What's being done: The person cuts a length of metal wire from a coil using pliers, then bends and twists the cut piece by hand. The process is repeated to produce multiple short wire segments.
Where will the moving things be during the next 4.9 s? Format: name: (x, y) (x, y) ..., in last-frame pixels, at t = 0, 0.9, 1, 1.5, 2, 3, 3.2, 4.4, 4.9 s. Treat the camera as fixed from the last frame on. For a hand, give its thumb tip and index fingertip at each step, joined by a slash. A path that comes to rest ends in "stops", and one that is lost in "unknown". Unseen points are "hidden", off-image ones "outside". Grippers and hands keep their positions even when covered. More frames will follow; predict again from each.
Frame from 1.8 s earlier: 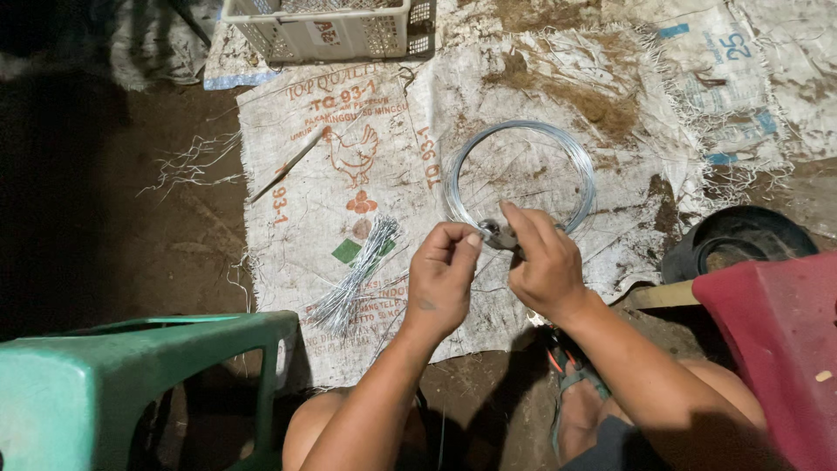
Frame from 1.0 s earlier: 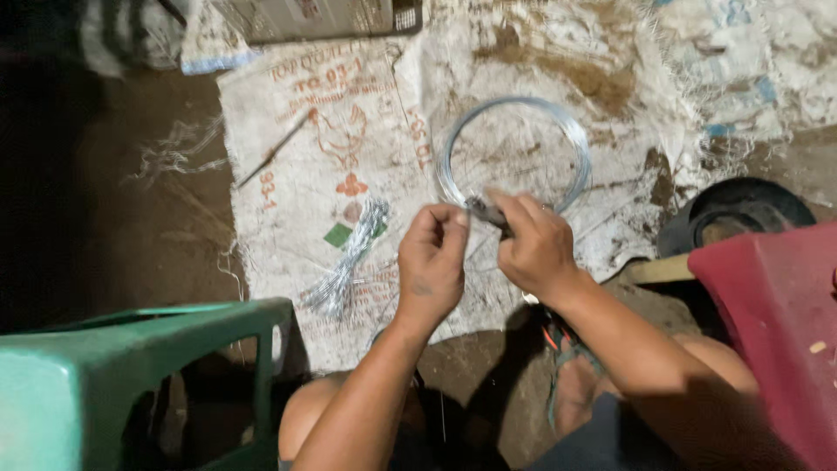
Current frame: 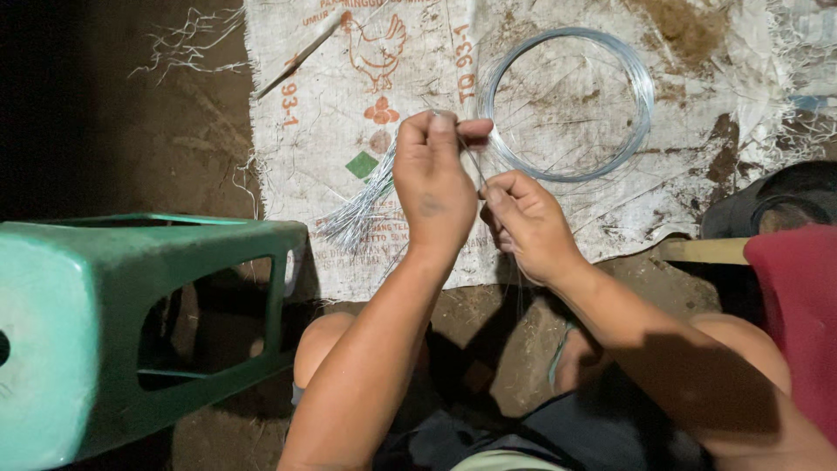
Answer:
wire piece with looped end: (479, 175) (414, 206) (413, 205) (401, 211) (409, 214) (397, 209) (424, 208) (434, 159) (435, 161)
long thin wire strand: hidden hidden hidden hidden hidden hidden hidden (543, 198) (589, 198)
left hand: (438, 117)/(452, 120) (358, 84)/(370, 90) (349, 84)/(361, 92) (333, 101)/(349, 109) (339, 99)/(349, 109) (335, 103)/(347, 106) (370, 102)/(378, 111) (414, 110)/(415, 118) (419, 113)/(414, 122)
right hand: (493, 191)/(484, 198) (458, 289)/(451, 303) (461, 295)/(455, 305) (456, 295)/(443, 298) (462, 290)/(450, 292) (466, 288)/(454, 290) (461, 279)/(458, 284) (593, 162)/(602, 154) (592, 189)/(591, 201)

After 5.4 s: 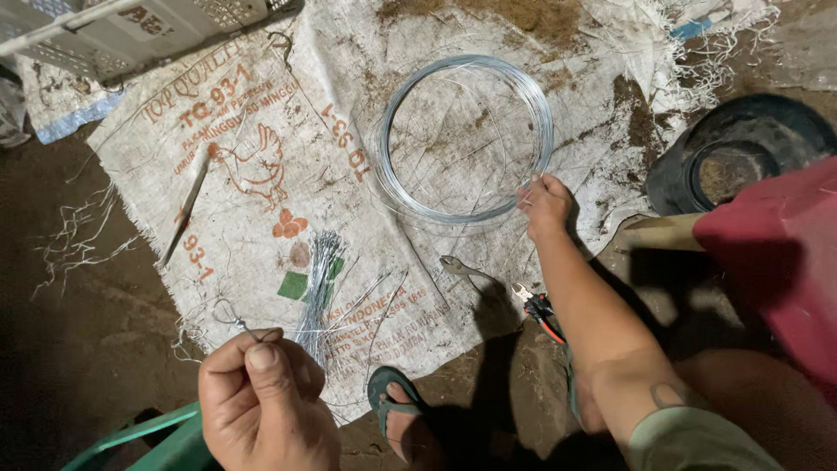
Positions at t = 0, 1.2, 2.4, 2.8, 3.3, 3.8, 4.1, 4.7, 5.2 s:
wire piece with looped end: (307, 379) (301, 404) outside (220, 440) (283, 433) (522, 421) (521, 420) (510, 430) (375, 431)
long thin wire strand: (526, 200) (445, 210) hidden (423, 461) (492, 340) (612, 406) (682, 376) (514, 414) (476, 435)
left hand: (259, 348)/(266, 345) (239, 380)/(243, 376) outside outside/(166, 393) (226, 421)/(251, 387) (500, 441)/(507, 418) (503, 443)/(511, 425) outside/(514, 448) (459, 462)/(469, 430)
right hand: (535, 178)/(538, 174) (439, 198)/(441, 191) (574, 104)/(561, 97) (459, 387)/(441, 394) (536, 331)/(505, 310) (686, 186)/(659, 187) outside/(798, 171) (526, 360)/(535, 352) (488, 374)/(486, 366)

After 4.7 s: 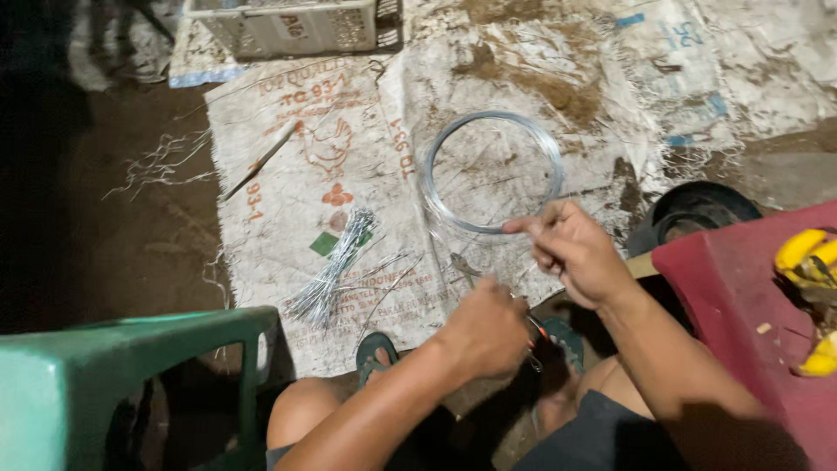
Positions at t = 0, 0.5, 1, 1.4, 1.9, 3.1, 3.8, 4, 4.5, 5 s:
wire piece with looped end: (507, 311) (422, 250) (439, 237) (418, 219) (405, 257) (364, 251) (450, 244) (450, 251) stops
long thin wire strand: (521, 255) (495, 252) (484, 239) (464, 261) (451, 307) (436, 312) (461, 262) stops
left hand: (515, 342)/(507, 332) (474, 286)/(486, 263) (471, 239)/(466, 226) (437, 217)/(456, 222) (330, 184)/(349, 185) (252, 176)/(283, 164) (430, 208)/(455, 206) (440, 213)/(466, 210) (449, 218)/(470, 214) (451, 218)/(471, 222)
right hand: (534, 228)/(541, 226) (504, 245)/(503, 244) (498, 236)/(495, 241) (475, 256)/(471, 260) (460, 304)/(456, 305) (470, 316)/(463, 315) (468, 269)/(455, 258) (465, 271)/(458, 257) (463, 271)/(459, 262) (460, 270)/(456, 269)

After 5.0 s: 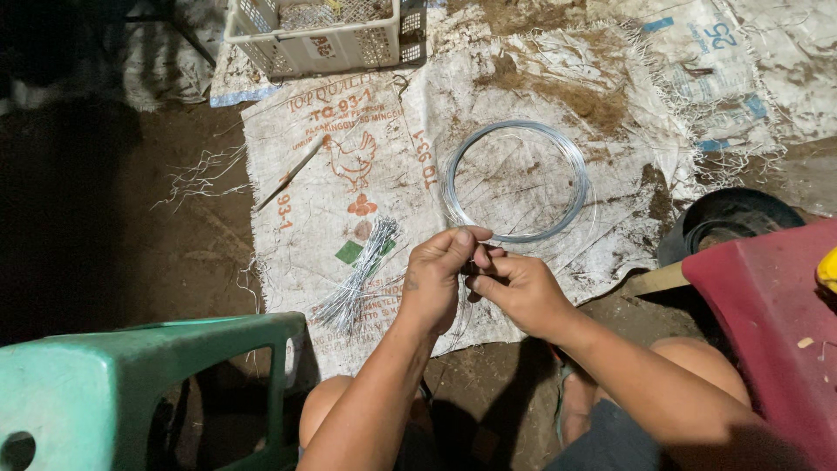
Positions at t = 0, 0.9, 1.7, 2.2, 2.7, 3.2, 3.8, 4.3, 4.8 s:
wire piece with looped end: (464, 268) (456, 275) (462, 268) (423, 280) (380, 275) (353, 269) (366, 248) (407, 280) (401, 281)
long thin wire strand: (472, 276) (462, 291) (470, 284) (472, 335) (458, 325) (457, 313) (462, 290) (502, 279) (503, 280)
left hand: (464, 230)/(485, 234) (430, 209)/(451, 222) (427, 212)/(442, 205) (338, 186)/(356, 178) (268, 190)/(285, 180) (228, 204)/(248, 192) (265, 219)/(274, 210) (484, 285)/(497, 241) (480, 288)/(493, 282)
right hand: (475, 282)/(471, 280) (465, 281)/(456, 283) (469, 279)/(466, 285) (456, 309)/(450, 316) (465, 326)/(460, 333) (461, 317)/(457, 317) (465, 293)/(464, 293) (505, 273)/(496, 270) (502, 284)/(507, 291)

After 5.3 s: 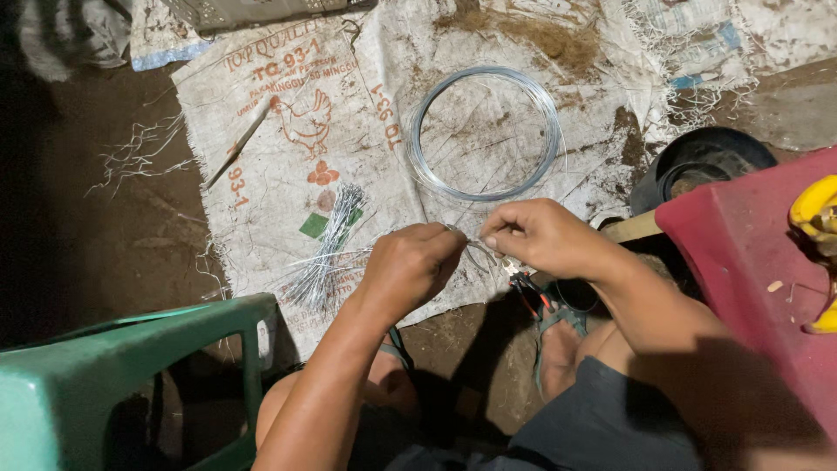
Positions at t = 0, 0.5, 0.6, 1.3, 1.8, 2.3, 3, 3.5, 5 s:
wire piece with looped end: (351, 251) (344, 250) (343, 251) (349, 252) (354, 226) (361, 256) (352, 263) (360, 259) (358, 253)
long thin wire strand: (481, 242) (484, 236) (482, 237) (478, 229) (530, 150) (483, 189) (457, 228) (463, 228) (453, 209)
left hand: (459, 252)/(461, 243) (454, 249)/(455, 242) (454, 249)/(454, 243) (446, 235)/(448, 228) (384, 217)/(384, 211) (430, 229)/(423, 229) (451, 230)/(452, 238) (454, 234)/(456, 238) (444, 219)/(448, 208)
right hand: (490, 242)/(485, 240) (488, 238)/(485, 232) (488, 238)/(485, 232) (486, 231)/(485, 225) (542, 148)/(537, 146) (490, 183)/(487, 181) (475, 227)/(461, 222) (492, 225)/(464, 223) (462, 228)/(449, 216)

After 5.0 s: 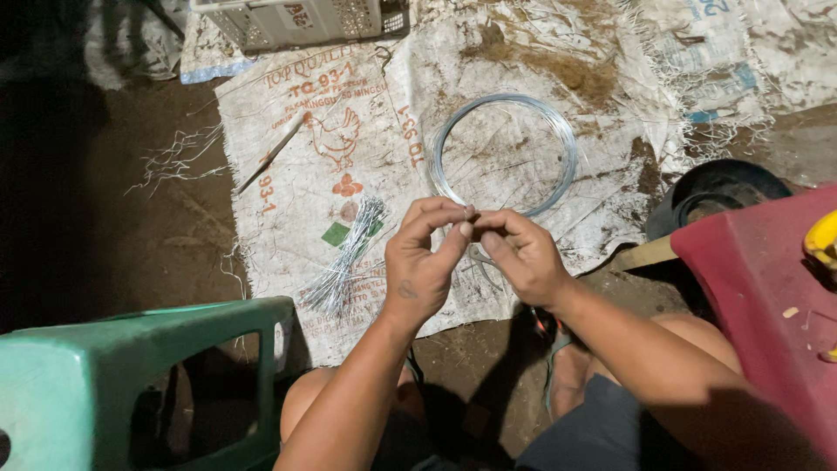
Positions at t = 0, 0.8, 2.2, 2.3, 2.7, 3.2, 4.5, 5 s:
wire piece with looped end: (382, 259) (380, 261) (367, 273) (367, 274) (360, 276) (378, 262) (392, 256) (394, 256)
long thin wire strand: (475, 222) (467, 231) (476, 236) (475, 237) (471, 241) (483, 226) (480, 235) (481, 233)
left hand: (466, 231)/(470, 220) (458, 224)/(457, 210) (469, 240)/(468, 229) (469, 240)/(466, 229) (467, 244)/(462, 241) (467, 235)/(468, 227) (470, 227)/(474, 237) (470, 226)/(472, 238)
right hand: (481, 242)/(469, 230) (469, 254)/(463, 242) (481, 258)/(476, 256) (483, 259)/(480, 258) (486, 256)/(476, 241) (490, 227)/(488, 231) stops

